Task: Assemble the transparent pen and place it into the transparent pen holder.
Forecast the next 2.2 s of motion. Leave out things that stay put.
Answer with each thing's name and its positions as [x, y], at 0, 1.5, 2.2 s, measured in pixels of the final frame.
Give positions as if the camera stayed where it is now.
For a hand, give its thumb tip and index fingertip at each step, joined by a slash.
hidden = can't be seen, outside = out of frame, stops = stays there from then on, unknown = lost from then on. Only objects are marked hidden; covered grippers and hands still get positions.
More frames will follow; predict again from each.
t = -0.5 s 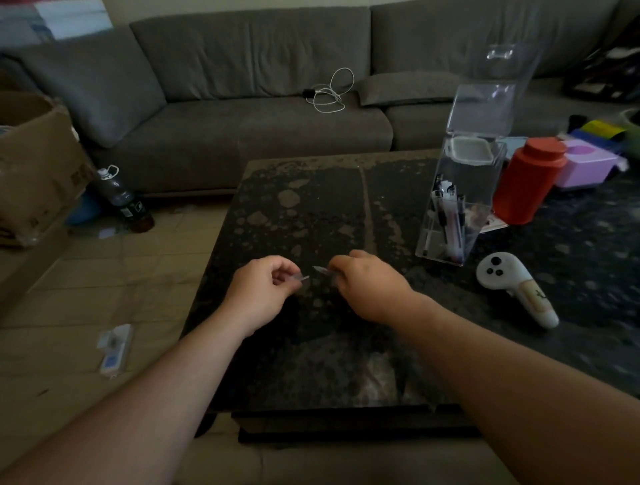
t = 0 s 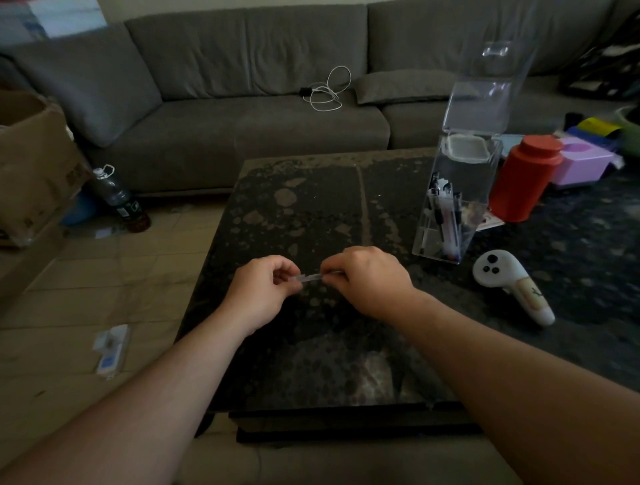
transparent pen: [324, 275] [412, 157] [458, 205]
left hand: [299, 282]/[302, 273] [356, 254]/[349, 238] [358, 271]/[361, 261]
right hand: [321, 274]/[318, 269] [405, 169]/[403, 167] [464, 192]/[458, 182]

